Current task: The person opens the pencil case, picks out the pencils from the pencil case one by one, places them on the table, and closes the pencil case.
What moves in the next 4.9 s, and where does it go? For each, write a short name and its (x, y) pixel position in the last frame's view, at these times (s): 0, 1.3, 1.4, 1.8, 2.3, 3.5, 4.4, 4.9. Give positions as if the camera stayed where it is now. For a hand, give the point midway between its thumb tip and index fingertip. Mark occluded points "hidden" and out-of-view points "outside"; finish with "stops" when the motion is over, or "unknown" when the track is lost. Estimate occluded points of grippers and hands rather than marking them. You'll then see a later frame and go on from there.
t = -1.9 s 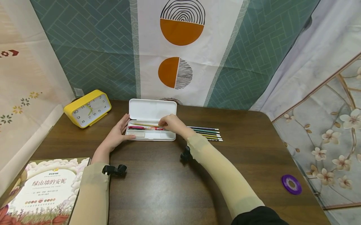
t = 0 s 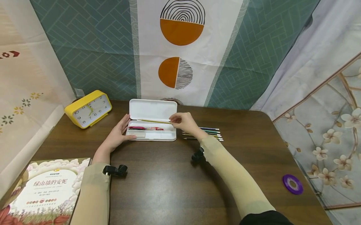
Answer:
yellow pencil: (156, 121) (199, 129) (200, 133) (202, 138) (204, 142) (205, 143) (201, 146) (201, 146)
right hand: (169, 122) (213, 129) (214, 131) (214, 137) (213, 141) (212, 143) (205, 128) (191, 110)

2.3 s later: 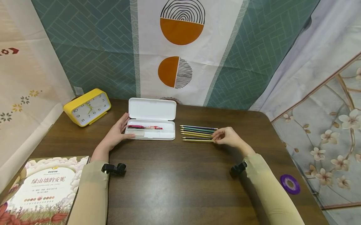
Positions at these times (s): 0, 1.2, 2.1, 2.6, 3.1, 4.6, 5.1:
right hand: (212, 140) (211, 143) (204, 128) (190, 109) (177, 102) (171, 107) (171, 116)

